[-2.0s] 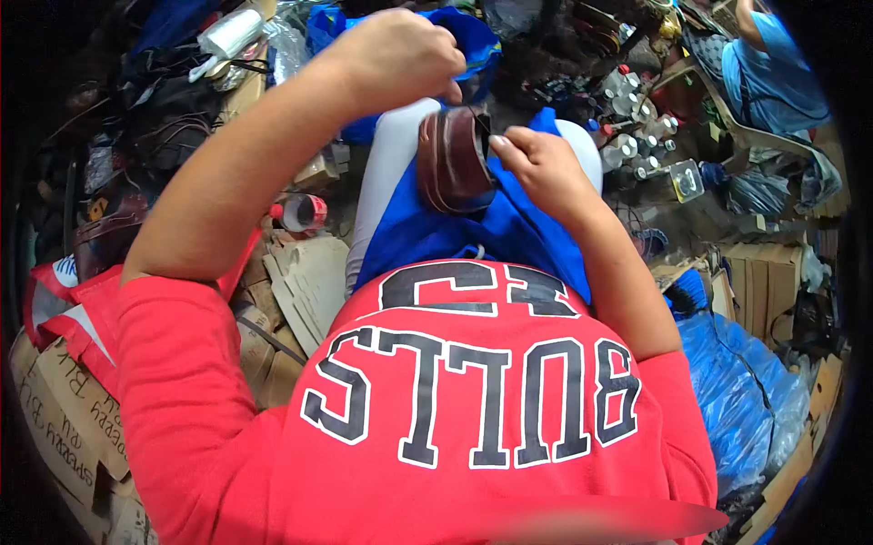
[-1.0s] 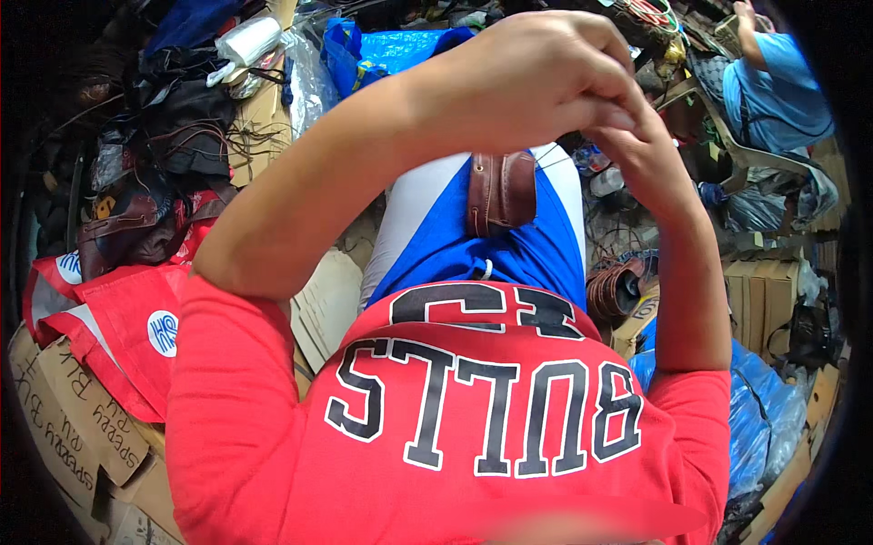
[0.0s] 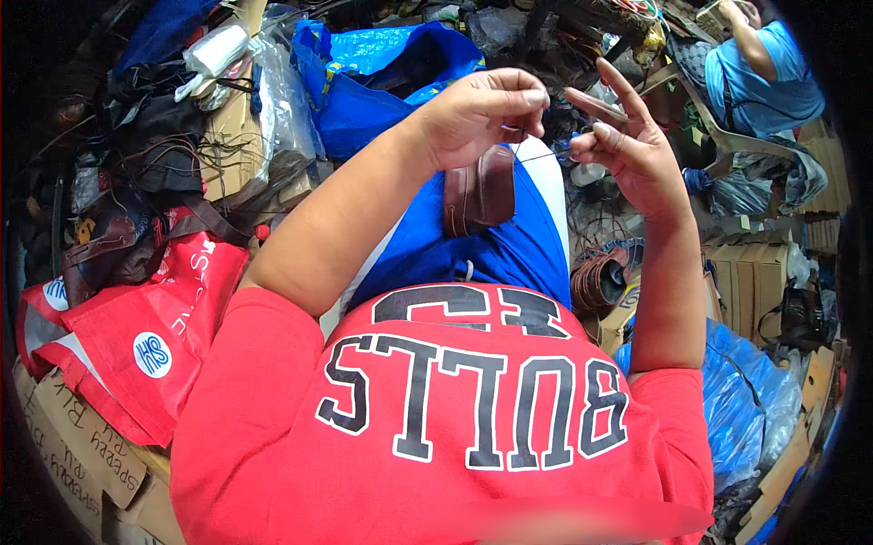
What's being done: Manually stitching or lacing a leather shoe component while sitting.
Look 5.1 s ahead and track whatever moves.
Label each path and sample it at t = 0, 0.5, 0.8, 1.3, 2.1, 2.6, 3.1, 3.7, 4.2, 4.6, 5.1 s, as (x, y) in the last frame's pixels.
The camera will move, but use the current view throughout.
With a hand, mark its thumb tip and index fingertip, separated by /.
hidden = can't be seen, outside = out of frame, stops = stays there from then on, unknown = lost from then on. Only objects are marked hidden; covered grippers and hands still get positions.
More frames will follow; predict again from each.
dark stitching thread: (543, 150) (558, 127) (560, 142) (563, 122) (539, 130) (538, 145) (551, 130) (553, 131) (545, 151) (546, 141) (538, 164)
left hand: (544, 102)/(551, 106) (561, 84)/(565, 99) (575, 140)/(578, 133) (557, 74)/(558, 76) (596, 92)/(595, 86) (555, 130)/(557, 120) (531, 147)/(525, 142) (526, 69)/(530, 72) (554, 105)/(555, 116) (527, 154)/(525, 148) (447, 72)/(451, 76)
right hand: (604, 128)/(599, 71) (598, 101)/(567, 82) (611, 102)/(582, 70) (608, 141)/(598, 144) (535, 147)/(519, 136) (545, 141)/(534, 139) (604, 116)/(589, 113) (621, 100)/(602, 95) (558, 138)/(541, 143) (571, 139)/(568, 125) (569, 187)/(565, 182)

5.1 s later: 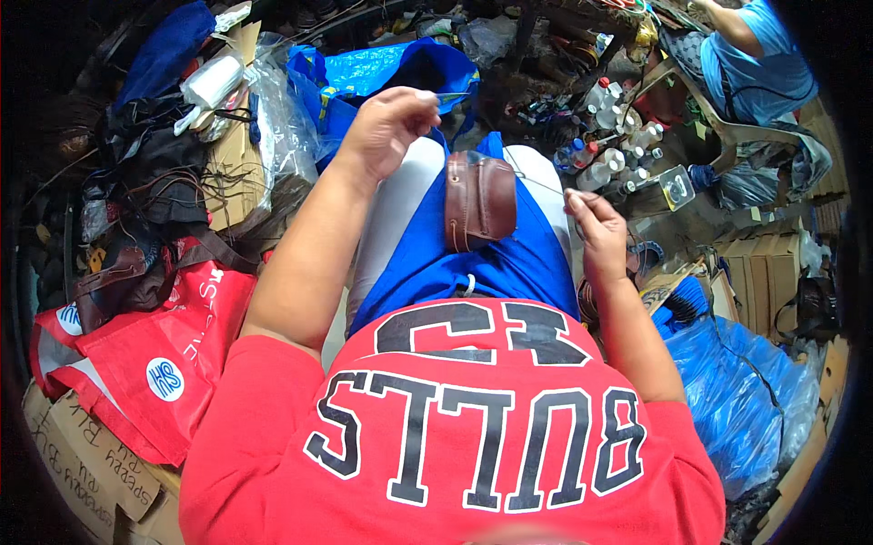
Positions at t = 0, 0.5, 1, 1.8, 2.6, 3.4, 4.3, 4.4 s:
brown and navy leather shoe upper: (480, 199) (444, 200) (466, 205) stops
dark stitching thread: (535, 177) (384, 131) (428, 144) (489, 165) (471, 88) (504, 126) hidden hidden
left hand: (434, 91)/(439, 95) (304, 42)/(306, 49) (441, 146)/(436, 143) (497, 181)/(491, 208) (468, 80)/(463, 73) (527, 92)/(517, 82) outside outside
right hand: (570, 198)/(565, 192) (482, 170)/(484, 196) (478, 214)/(464, 158) (590, 88)/(586, 90) (601, 89)/(610, 101) (563, 218)/(553, 159) (573, 200)/(577, 159) (576, 199)/(580, 158)

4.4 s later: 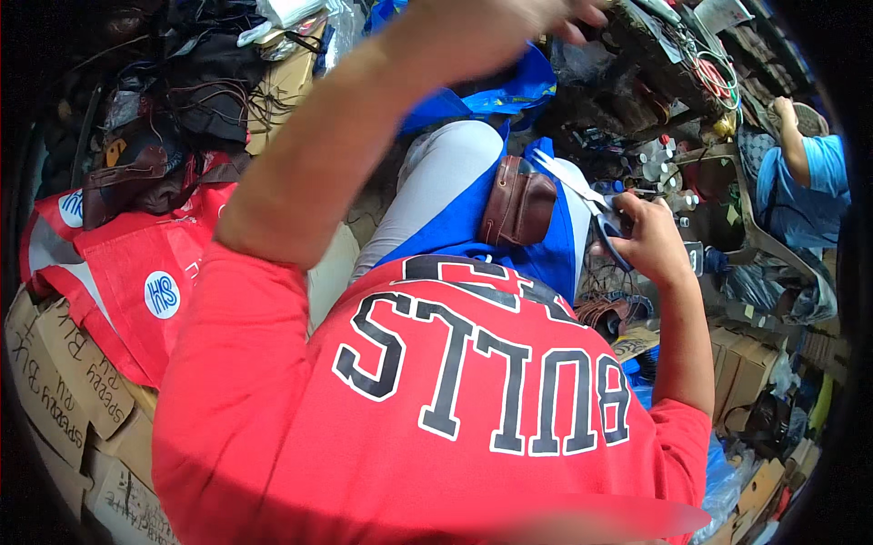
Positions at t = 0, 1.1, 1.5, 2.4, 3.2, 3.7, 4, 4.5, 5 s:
brown and navy leather shoe upper: (518, 204) (518, 204) (518, 204) (600, 211) (599, 232) (685, 304) (633, 322) (636, 319) (618, 331)
scissors with dark blue handles: (592, 204) (569, 286) (560, 269) (574, 270) stops
left hand: (590, 13)/(582, 8) (248, 100)/(237, 99) (455, 167)/(448, 165) (584, 300)/(591, 279) (518, 210)/(547, 154) (312, 136)/(320, 125) (303, 137)/(298, 119) (449, 45)/(459, 3) (405, 51)/(412, 14)
right hand: (604, 250)/(622, 215) (563, 278)/(570, 287) (551, 279)/(559, 285) (617, 209)/(597, 189) (600, 256)/(602, 211) (682, 325)/(696, 305) (616, 346)/(635, 332) (585, 325)/(593, 322) (565, 325)/(573, 328)

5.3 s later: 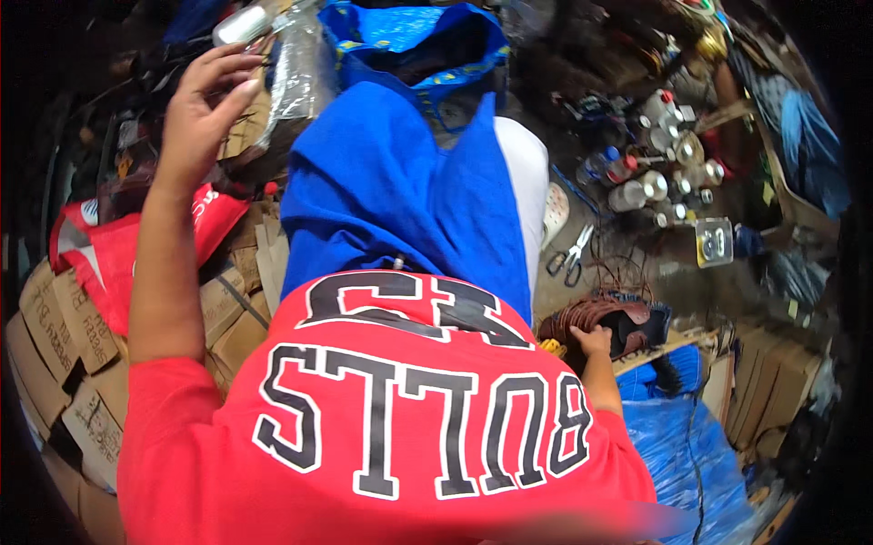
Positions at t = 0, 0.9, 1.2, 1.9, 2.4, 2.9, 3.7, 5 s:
brown and navy leather shoe upper: hidden (455, 56) (441, 78) outside (450, 62) (437, 76) (439, 71) (355, 29)
dark stitching thread: hidden hidden hidden outside (482, 74) (453, 58) (453, 24) hidden
left hand: (248, 83)/(255, 56) (427, 78)/(437, 75) (422, 97)/(424, 88) outside (341, 77)/outside (388, 130)/(406, 88) (414, 91)/(422, 64) (290, 55)/(286, 22)
right hand: (570, 330)/(595, 326) (615, 339)/(634, 332) (619, 328)/(632, 319) (472, 58)/(505, 1) (489, 107)/(493, 69) (555, 89)/(557, 56) (455, 69)/(465, 75) unknown

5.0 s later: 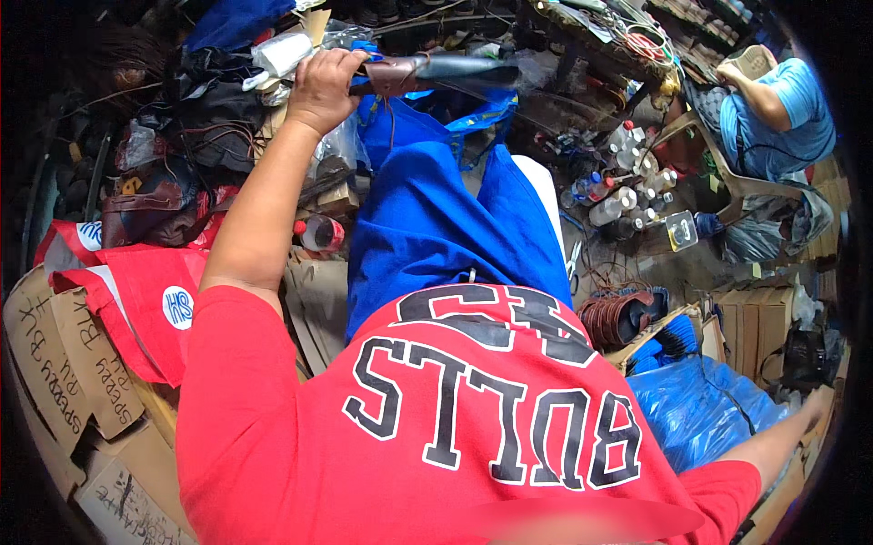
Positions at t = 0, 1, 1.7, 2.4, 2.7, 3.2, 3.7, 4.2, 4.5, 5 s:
brown and navy leather shoe upper: (423, 74) (646, 198) (709, 237) (536, 206) (530, 201) (520, 192) (522, 203) (516, 202) (517, 196) (496, 197)
left hand: (358, 87)/(366, 54) (371, 297)/(372, 268) (516, 175)/(541, 165) (543, 238)/(572, 177) (529, 223)/(533, 177) (489, 154)/(485, 123) (544, 165)/(542, 174) (526, 166)/(532, 154) (527, 236)/(548, 160) (488, 235)/(486, 188)
right hand: (824, 383)/(819, 401) (684, 200)/(673, 192) (747, 265)/(735, 248) (554, 172)/(540, 190) (581, 206)/(592, 212) (577, 193)/(581, 153) (570, 191)/(583, 146) (557, 184)/(553, 187) (542, 173)/(548, 188) (517, 184)/(531, 180)

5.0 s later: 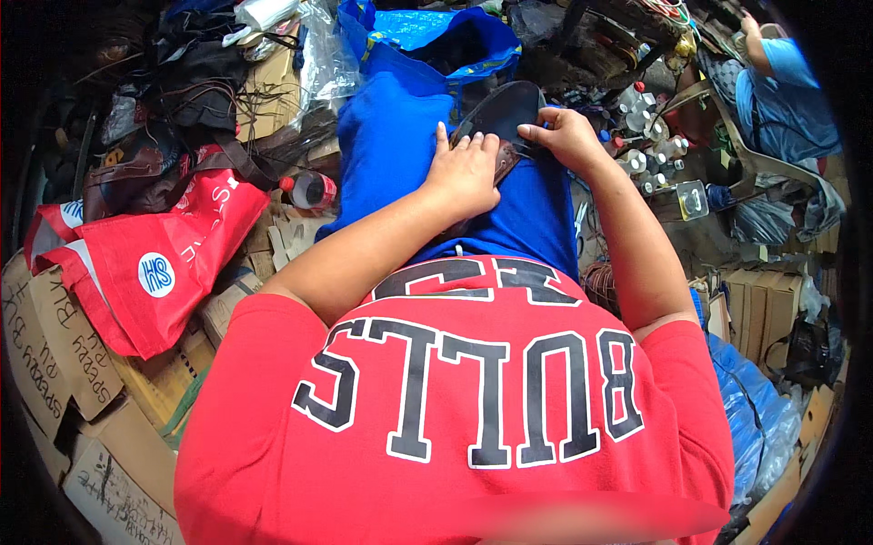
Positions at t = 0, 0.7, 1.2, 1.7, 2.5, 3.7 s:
brown and navy leather shoe upper: (496, 147) (506, 165) (497, 172) (493, 169) (494, 158) (494, 158)
dark stitching thread: hidden (545, 154) (531, 153) (537, 160) (544, 138) (585, 183)
left hand: (487, 186)/(486, 137) (506, 155)/(493, 151) (521, 150)/(525, 143) (513, 163)/(518, 146) (520, 145)/(512, 140) (205, 76)/(202, 93)
right hand: (520, 133)/(535, 130) (521, 126)/(540, 136) (536, 154)/(537, 152) (559, 172)/(557, 164) (544, 121)/(539, 127) (710, 240)/(699, 243)

